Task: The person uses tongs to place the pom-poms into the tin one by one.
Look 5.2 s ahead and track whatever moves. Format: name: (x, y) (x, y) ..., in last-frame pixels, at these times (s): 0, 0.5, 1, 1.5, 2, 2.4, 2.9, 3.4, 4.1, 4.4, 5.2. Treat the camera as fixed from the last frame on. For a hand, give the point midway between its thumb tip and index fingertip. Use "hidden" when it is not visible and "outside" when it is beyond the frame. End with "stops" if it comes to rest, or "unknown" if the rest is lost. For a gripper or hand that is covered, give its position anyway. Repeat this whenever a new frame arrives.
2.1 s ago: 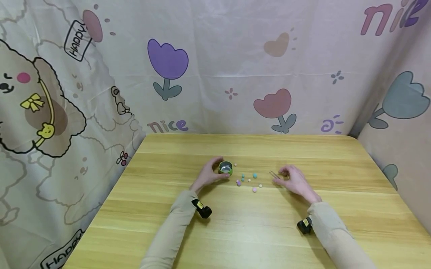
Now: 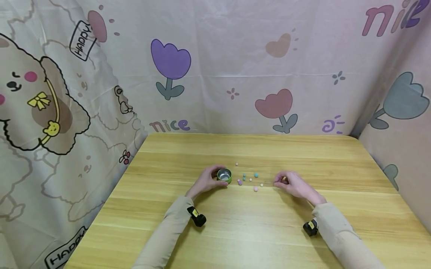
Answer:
small gold tongs: (275, 183) (273, 183) (272, 185) (273, 184) (270, 181) (265, 177) (256, 173) (246, 172) (239, 172) (238, 172) (246, 173)
small white pom-pom: (262, 185) (262, 185) (262, 185) (262, 186) (259, 181) (254, 178) (244, 173) (235, 172) (228, 173) (227, 172) hidden
right hand: (272, 186) (270, 187) (268, 188) (268, 187) (267, 184) (262, 180) (253, 176) (242, 174) (235, 174) (234, 174) (242, 177)

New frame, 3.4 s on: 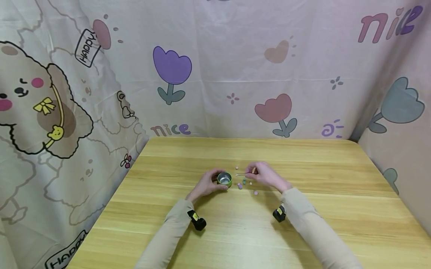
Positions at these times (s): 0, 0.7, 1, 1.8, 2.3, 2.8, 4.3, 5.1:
small gold tongs: (246, 175) (239, 175) (238, 175) (246, 177) (260, 181) stops
right hand: (242, 178) (235, 177) (234, 178) (242, 180) (256, 184) stops

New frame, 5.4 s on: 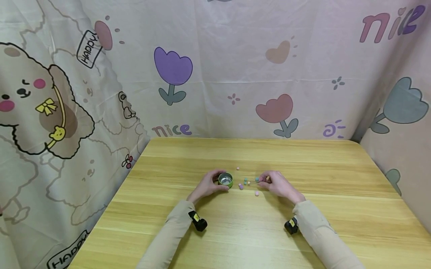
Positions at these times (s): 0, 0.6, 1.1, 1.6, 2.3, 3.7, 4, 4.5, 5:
small gold tongs: (259, 182) (257, 180) (255, 179) (250, 178) (241, 177) (237, 176) (237, 176) (250, 178) (266, 179)
small cream pom-pom: (249, 182) (246, 181) (243, 179) (239, 178) (230, 177) (227, 178) hidden hidden hidden
right hand: (256, 186) (254, 184) (251, 182) (245, 181) (236, 179) (232, 179) (232, 179) (246, 182) (262, 182)

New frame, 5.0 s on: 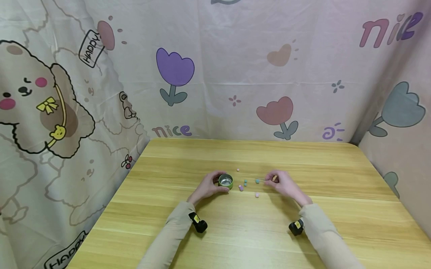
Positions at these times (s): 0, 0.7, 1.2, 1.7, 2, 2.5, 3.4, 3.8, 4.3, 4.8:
small gold tongs: (266, 181) (268, 181) (268, 181) (267, 181) (267, 181) (267, 180) (265, 179) (262, 178) (256, 177) (250, 176)
large turquoise pom-pom: (257, 181) (257, 181) (257, 181) (257, 181) (257, 181) (257, 180) (254, 178) (251, 176) (245, 176) (238, 176)
right hand: (262, 184) (265, 184) (264, 184) (264, 184) (264, 184) (264, 183) (261, 181) (258, 181) (252, 180) (245, 180)

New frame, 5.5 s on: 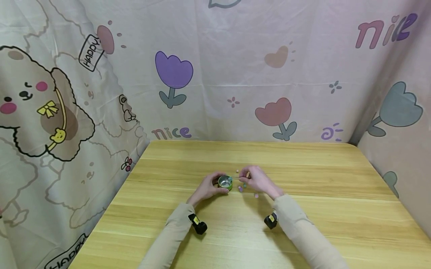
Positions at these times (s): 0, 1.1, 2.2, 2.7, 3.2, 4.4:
small gold tongs: (241, 179) (238, 178) (257, 180) (267, 187) (267, 191) (267, 191)
right hand: (236, 181) (232, 182) (254, 183) (263, 191) (264, 196) (263, 195)

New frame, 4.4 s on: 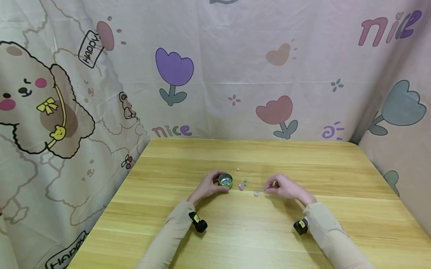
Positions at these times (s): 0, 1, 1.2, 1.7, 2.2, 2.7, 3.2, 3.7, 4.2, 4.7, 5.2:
small gold tongs: (267, 190) (257, 183) (259, 181) (255, 178) (246, 176) (241, 176) (239, 177) (239, 178) (256, 179) (256, 182) (254, 184)
large pink pom-pom: (256, 194) (246, 185) (248, 182) (244, 179) (235, 178) (230, 178) (228, 180) hidden hidden hidden hidden
right hand: (263, 194) (257, 186) (257, 183) (252, 182) (242, 180) (237, 180) (235, 180) (236, 180) (251, 181) (252, 185) (250, 186)

